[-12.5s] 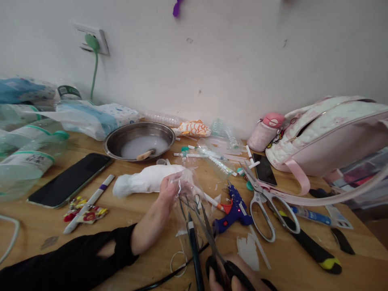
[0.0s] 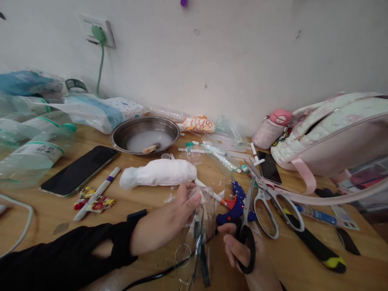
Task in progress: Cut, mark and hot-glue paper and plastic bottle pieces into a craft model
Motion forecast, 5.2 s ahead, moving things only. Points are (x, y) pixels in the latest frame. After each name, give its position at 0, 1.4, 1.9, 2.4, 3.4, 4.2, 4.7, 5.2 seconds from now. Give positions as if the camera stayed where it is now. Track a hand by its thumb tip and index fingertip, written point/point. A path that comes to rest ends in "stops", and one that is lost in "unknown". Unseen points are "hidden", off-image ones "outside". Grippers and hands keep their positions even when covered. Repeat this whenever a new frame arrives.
clear plastic bottle piece: (199, 230) (204, 223) (174, 158) (179, 153) (232, 134) stops
black-handled scissors: (245, 225) (250, 225) (236, 227) (239, 222) (251, 209) (242, 213) (245, 194) (222, 183)
dark blue marker pen: (202, 255) (202, 255) (202, 255) (202, 255) (202, 255) (202, 255) (165, 230) hidden
left hand: (197, 194)/(202, 190) (208, 214)/(209, 199) (163, 136)/(173, 138) (174, 144)/(178, 145) (219, 123)/(217, 116) (198, 161)/(181, 183) (175, 217)/(171, 220) unknown
right hand: (223, 233)/(216, 233) (227, 238)/(224, 251) (216, 230)/(214, 236) (217, 228)/(221, 236) (239, 210)/(235, 224) (230, 213)/(231, 224) (244, 202)/(246, 198) (224, 201)/(220, 198)

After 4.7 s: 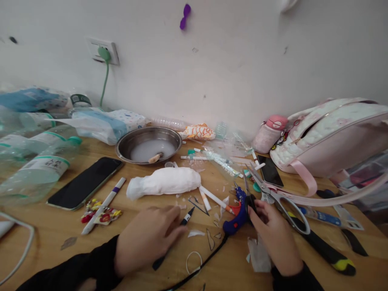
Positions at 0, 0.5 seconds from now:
black-handled scissors: (249, 198) (226, 188)
right hand: (249, 206)/(250, 202) (230, 206)/(225, 203)

